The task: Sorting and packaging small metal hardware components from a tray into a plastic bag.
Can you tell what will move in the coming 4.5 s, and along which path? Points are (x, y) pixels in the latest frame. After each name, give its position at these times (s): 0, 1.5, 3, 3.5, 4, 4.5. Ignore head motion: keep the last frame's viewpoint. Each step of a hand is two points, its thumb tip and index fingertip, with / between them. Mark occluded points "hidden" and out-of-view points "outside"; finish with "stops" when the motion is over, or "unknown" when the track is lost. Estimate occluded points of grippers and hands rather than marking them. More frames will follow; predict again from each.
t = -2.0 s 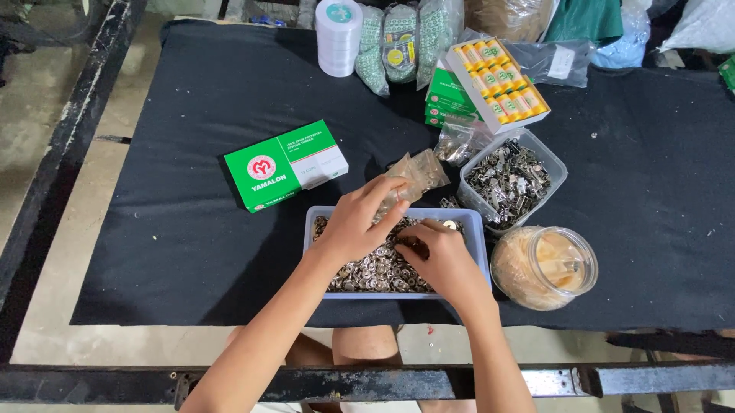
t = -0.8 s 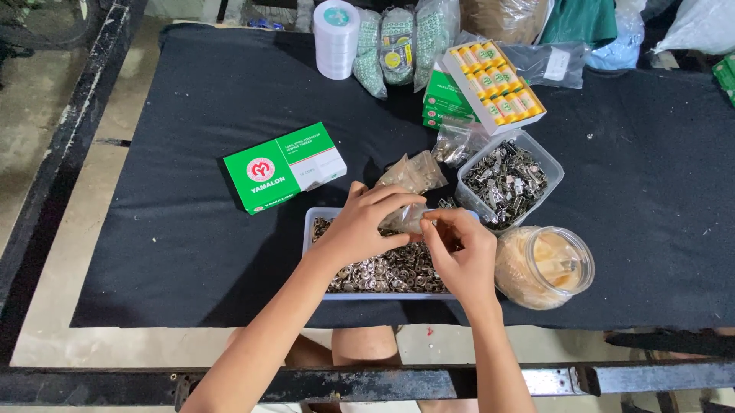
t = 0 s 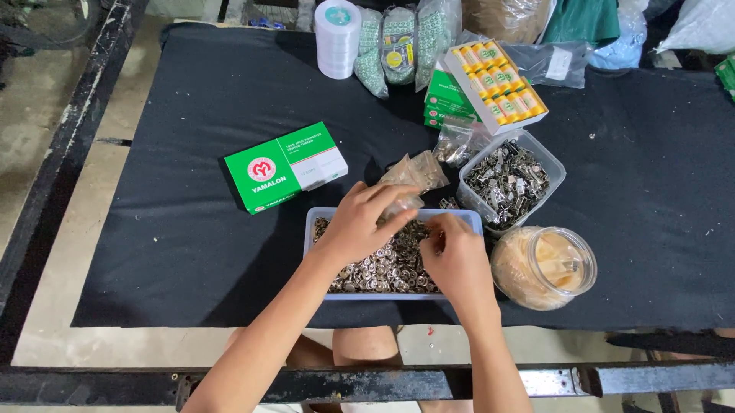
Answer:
small clear plastic bag: (401, 206) (401, 205) (403, 221) (413, 227) (381, 230) (388, 237)
left hand: (419, 213)/(422, 188) (410, 213)/(419, 186) (422, 236)/(422, 201) (429, 251)/(429, 207) (398, 250)/(386, 214) (406, 251)/(405, 217)
right hand: (434, 238)/(426, 225) (432, 274)/(430, 271) (430, 223)/(415, 222) (437, 230)/(430, 218) (394, 286)/(400, 279) (407, 253)/(399, 251)

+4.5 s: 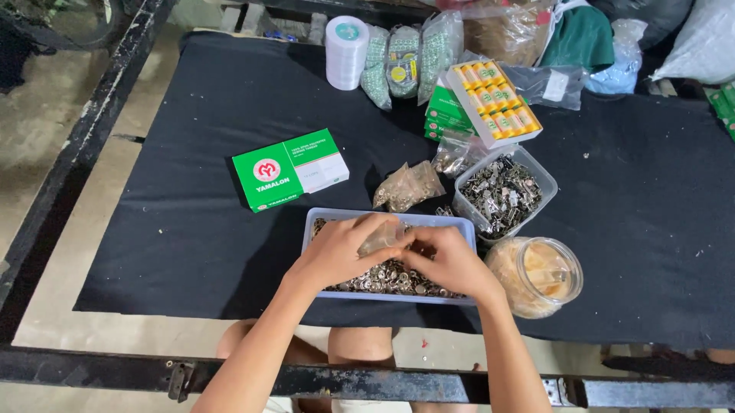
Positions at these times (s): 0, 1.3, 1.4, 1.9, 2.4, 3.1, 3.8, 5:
small clear plastic bag: (382, 237) (376, 221) (377, 222) (378, 226) (382, 238) (347, 202) (334, 219) (378, 231)
left hand: (398, 251)/(400, 220) (388, 235)/(387, 206) (390, 238)/(388, 208) (393, 242)/(390, 213) (398, 253)/(398, 225) (355, 204)/(368, 193) (353, 200)/(348, 198) (388, 248)/(394, 203)
right hand: (400, 253)/(392, 252) (391, 275)/(388, 263) (393, 275)/(389, 268) (393, 267)/(388, 261) (410, 241)/(416, 226) (394, 260)/(386, 254) (346, 288)/(347, 282) (399, 227)/(393, 228)

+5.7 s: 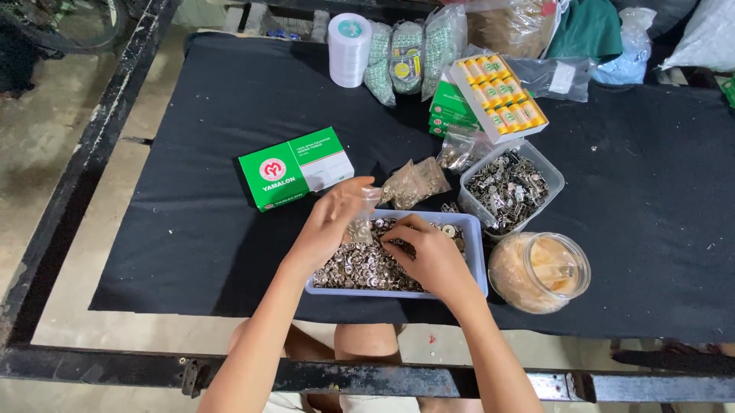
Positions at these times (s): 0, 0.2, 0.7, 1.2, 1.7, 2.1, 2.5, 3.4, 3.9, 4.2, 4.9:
small clear plastic bag: (359, 215) (361, 212) (386, 226) (378, 229) (360, 207) (372, 216) (360, 211) (389, 230) (382, 217) stops
left hand: (355, 194)/(368, 180) (376, 206)/(380, 201) (377, 216)/(400, 218) (394, 240)/(402, 220) (364, 202)/(371, 200) (381, 223)/(387, 217) (374, 210)/(375, 198) (394, 236)/(407, 215) (389, 224)/(400, 199) (390, 227)/(400, 199) (379, 220)/(392, 201)
right hand: (389, 245)/(383, 239) (391, 238)/(383, 232) (418, 218)/(414, 215) (405, 223)/(391, 229) (418, 226)/(412, 223) (404, 240)/(398, 233) (420, 233)/(409, 227) (425, 223)/(423, 218) (427, 252)/(420, 242) (421, 251)/(416, 246) (440, 238)/(428, 231)

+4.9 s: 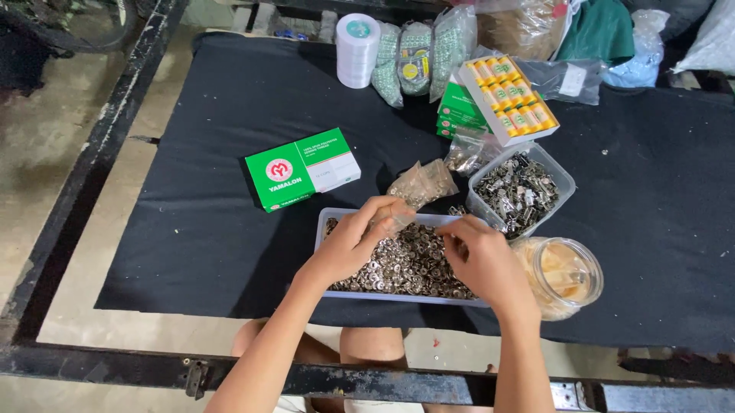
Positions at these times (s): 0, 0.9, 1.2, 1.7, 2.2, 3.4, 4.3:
small clear plastic bag: (392, 219) (384, 227) (386, 231) (387, 232) (386, 233) stops
left hand: (386, 223)/(399, 205) (400, 233)/(404, 205) (400, 240)/(406, 211) (401, 240)/(408, 210) (401, 258)/(410, 208) (400, 242)/(410, 221) (399, 249)/(408, 229)
right hand: (448, 243)/(435, 235) (447, 256)/(437, 249) (436, 255)/(424, 253) (397, 284)/(412, 251) (408, 241)/(397, 241) (407, 246)/(398, 240) (406, 243)/(408, 238)

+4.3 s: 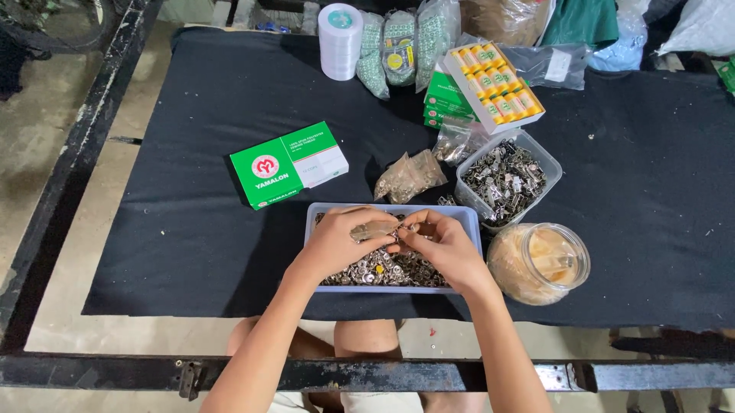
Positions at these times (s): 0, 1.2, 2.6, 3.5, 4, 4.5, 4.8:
small round silver metal fastener: (411, 228) (406, 229) (401, 228) (398, 219) (397, 222) (406, 236) (410, 222)
left hand: (389, 239)/(397, 219) (386, 232)/(394, 215) (388, 236)/(394, 215) (386, 226)/(390, 209) (388, 231)/(390, 212) (400, 249)/(402, 224) (388, 226)/(398, 201)
right hand: (396, 233)/(398, 229) (398, 235)/(399, 223) (394, 241)/(392, 220) (403, 235)/(402, 213) (402, 236)/(406, 217) (411, 236)/(384, 224) (422, 233)/(400, 207)

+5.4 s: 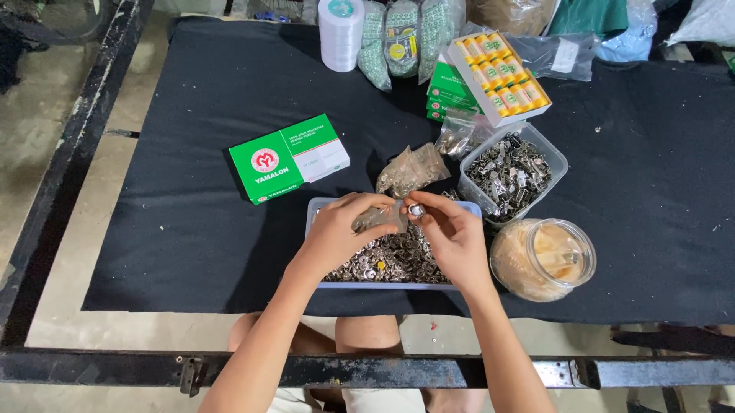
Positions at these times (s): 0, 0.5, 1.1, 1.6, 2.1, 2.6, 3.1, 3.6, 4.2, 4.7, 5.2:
small clear plastic bag: (380, 218) (382, 219) (352, 205) (349, 199) (353, 196) (370, 202) (381, 222) (385, 215) (362, 188) (363, 189) (366, 197)
left hand: (395, 230)/(396, 201) (393, 229)/(390, 200) (358, 185)/(362, 173) (355, 182)/(369, 188) (342, 181)/(370, 175) (378, 203)/(390, 188) (397, 237)/(403, 204) (385, 212)/(397, 195) (364, 205)/(376, 170) (360, 204)/(377, 176) (363, 208)/(374, 183)
right hand: (424, 216)/(411, 193) (418, 221)/(405, 198) (386, 243)/(379, 219) (404, 220)/(388, 206) (376, 265)/(367, 249) (396, 225)/(394, 222) (440, 211)/(414, 194) (422, 209)/(406, 203) (387, 240)/(389, 217) (400, 230)/(391, 219) (394, 231)/(387, 213)

